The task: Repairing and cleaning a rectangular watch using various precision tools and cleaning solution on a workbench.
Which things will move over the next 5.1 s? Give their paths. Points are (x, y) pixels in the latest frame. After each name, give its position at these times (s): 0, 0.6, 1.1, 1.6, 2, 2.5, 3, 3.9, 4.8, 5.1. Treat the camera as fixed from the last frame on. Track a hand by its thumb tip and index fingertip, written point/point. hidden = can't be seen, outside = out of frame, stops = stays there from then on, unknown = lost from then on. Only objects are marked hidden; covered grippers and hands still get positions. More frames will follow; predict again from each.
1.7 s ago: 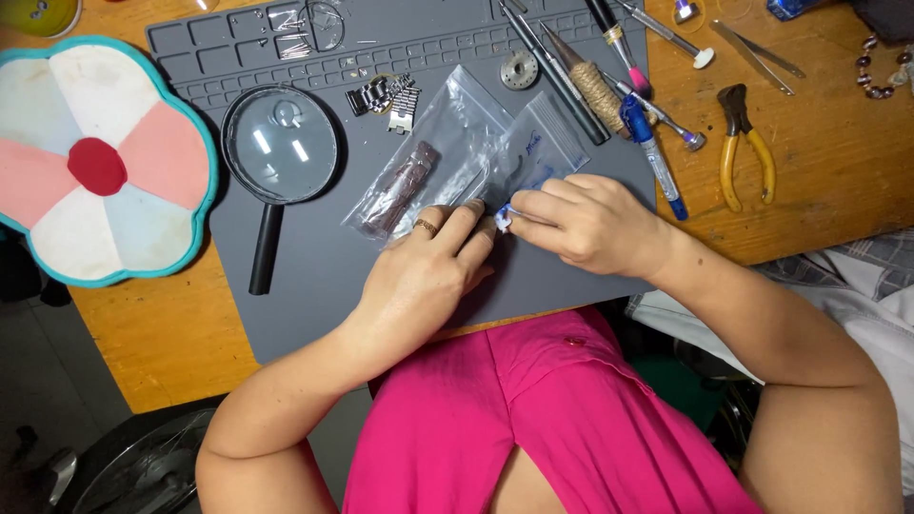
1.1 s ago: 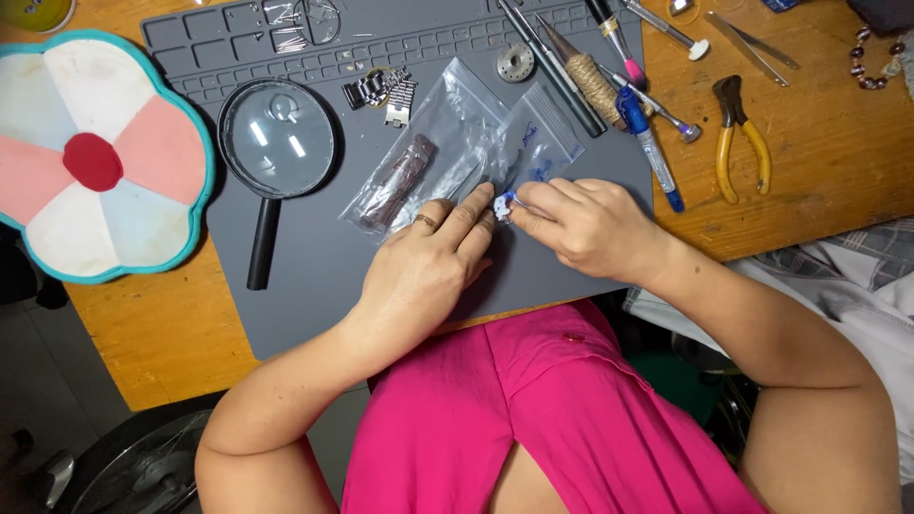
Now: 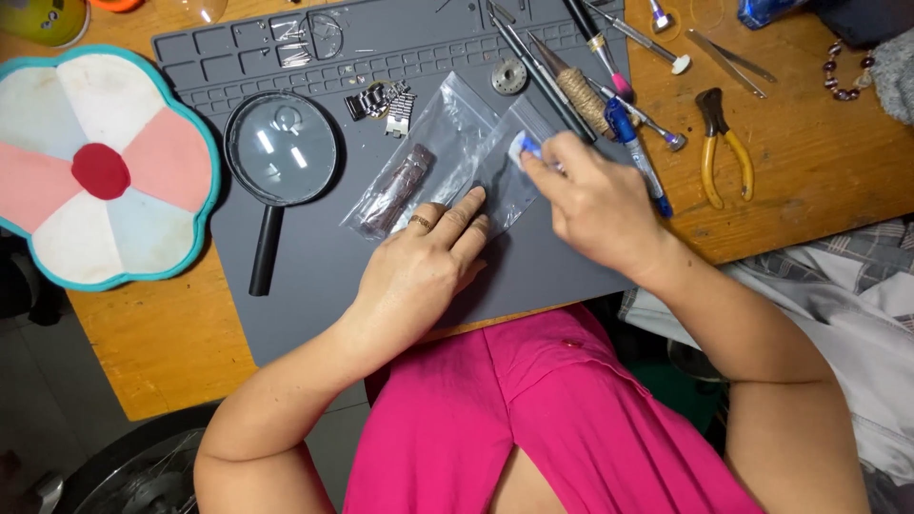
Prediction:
blue-stained white wipe: (523, 147) (509, 131) (514, 188) (535, 141) (509, 182) (559, 139) (499, 209) (516, 227) (499, 232) (491, 241)
left hand: (474, 261)/(480, 224) (466, 264)/(473, 229) (467, 263)/(474, 229) (465, 266)/(474, 231) (465, 265)/(471, 231) (462, 267)/(469, 231) (464, 265)/(473, 229) (491, 243)/(492, 235) (489, 249)/(481, 237) (481, 249)/(484, 235)
right hand: (550, 178)/(521, 158) (544, 155)/(516, 140) (543, 224)/(511, 194) (568, 171)/(539, 146) (536, 214)/(512, 184) (584, 173)/(553, 143) (540, 242)/(500, 221) (545, 233)/(522, 214) (521, 214)/(516, 197) (495, 250)/(486, 222)

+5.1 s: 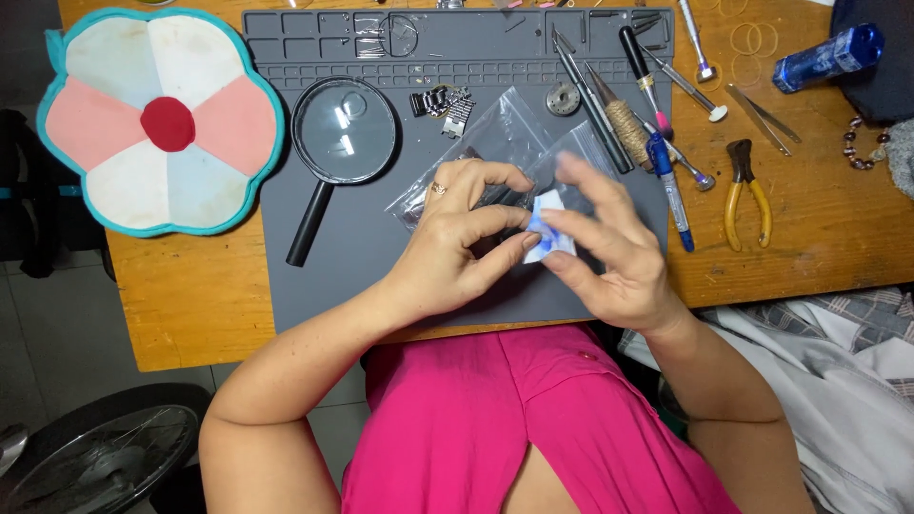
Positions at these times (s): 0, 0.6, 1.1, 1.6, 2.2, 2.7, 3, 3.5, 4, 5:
blue-stained white wipe: (546, 231) (530, 236) (568, 179) (547, 211) (584, 174) (775, 62) (727, 117) (702, 125) stops
clear zip bag with dark watch: (560, 164) (566, 172) (553, 175) (561, 163) (551, 176) (556, 177) (564, 116) (620, 167) hidden hidden
clear zip bag with brown strap: (478, 146) (478, 146) (478, 146) (478, 146) (478, 146) (478, 146) (478, 146) (478, 146) (468, 163) (520, 129)
left hand: (533, 238)/(537, 226) (520, 249)/(527, 222) (518, 248)/(523, 220) (508, 248)/(520, 218) (508, 249)/(518, 217) (504, 258)/(528, 212) (523, 219)/(525, 154) (546, 262)/(546, 175) (436, 149)/(426, 130) (514, 205)/(502, 147)
right hand: (548, 240)/(546, 212) (539, 221)/(535, 221) (585, 161)/(569, 156) (569, 198)/(550, 193) (595, 162)/(590, 165) (793, 56)/(782, 48) (771, 121)/(751, 104) (666, 144)/(643, 128) (660, 20)/outside (671, 208)/(692, 205)

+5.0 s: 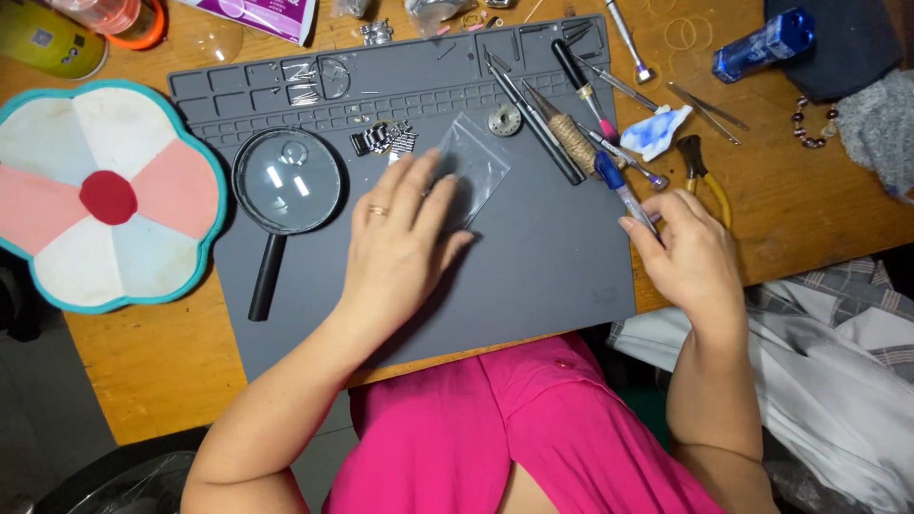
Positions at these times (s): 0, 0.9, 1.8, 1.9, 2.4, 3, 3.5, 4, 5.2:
clear zip bag with brown strap: (464, 171) (413, 216) (404, 208) (402, 206) (406, 204) (394, 205) (396, 199) (407, 197) (406, 194)
blue marker pen: (628, 200) (560, 286) (504, 139) (505, 133) (539, 190) (509, 206) (505, 217) (507, 211) (498, 208)
left hand: (471, 243)/(450, 188) (482, 341)/(460, 342) (432, 291)/(417, 293) (420, 287)/(405, 291) (400, 280)/(414, 242) (393, 280)/(410, 243) (393, 274)/(414, 240) (399, 273)/(423, 235) (400, 270)/(421, 239)
right hand: (629, 222)/(650, 216) (512, 303)/(519, 292) (470, 151)/(461, 162) (472, 145)/(461, 156) (471, 179)/(472, 171) (433, 190)/(456, 209) stops

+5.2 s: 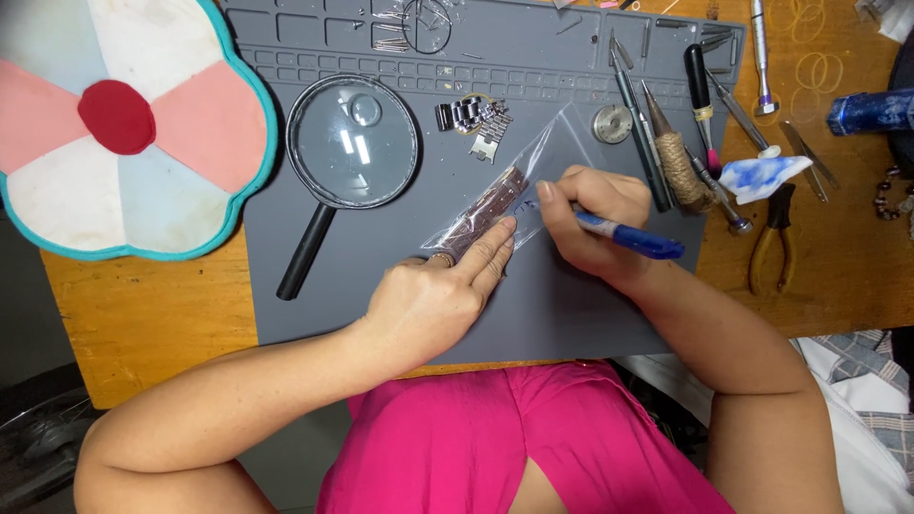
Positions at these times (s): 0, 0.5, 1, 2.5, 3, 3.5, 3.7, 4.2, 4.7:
clear zip bag with brown strap: (510, 190) (511, 189) (510, 190) (512, 192) (512, 192) (525, 193) (547, 195) (539, 187) (529, 189)
blue marker pen: (607, 228) (601, 239) (603, 237) (615, 221) (622, 217) (666, 169) (657, 161) (631, 212) (627, 211)
left hand: (474, 271)/(505, 240) (479, 272)/(510, 238) (476, 272)/(510, 237) (482, 273)/(513, 235) (483, 274)/(514, 236) (495, 268)/(521, 242) (504, 244)/(527, 215) (503, 246)/(518, 221) (496, 256)/(513, 234)
right hand: (543, 185)/(557, 217) (539, 187)/(554, 219) (544, 183)/(558, 219) (554, 167)/(566, 204) (561, 163)/(572, 200) (591, 136)/(591, 178) (593, 131)/(595, 170) (581, 152)/(587, 189) (572, 153)/(582, 186)

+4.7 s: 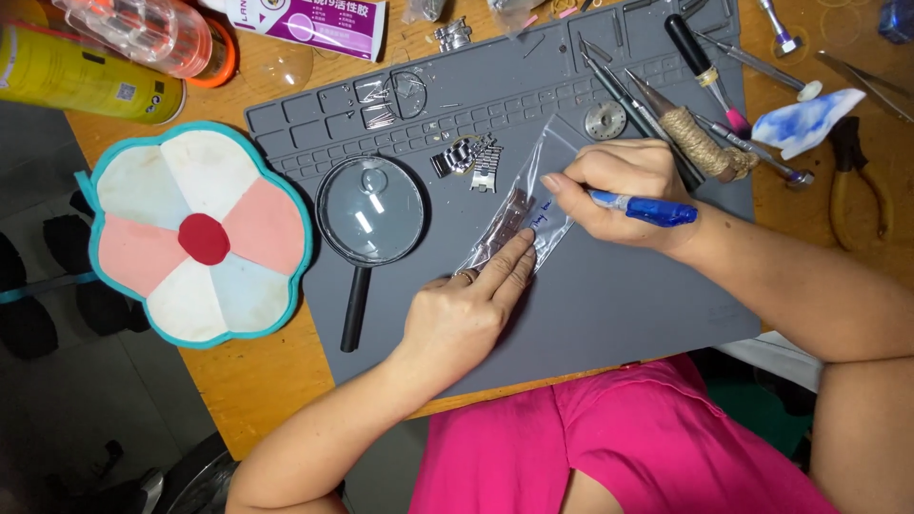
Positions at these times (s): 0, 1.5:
blue marker pen: (626, 206) (655, 186)
left hand: (511, 276)/(525, 251) (528, 218)/(542, 186)
right hand: (553, 166)/(575, 193) (582, 145)/(606, 181)

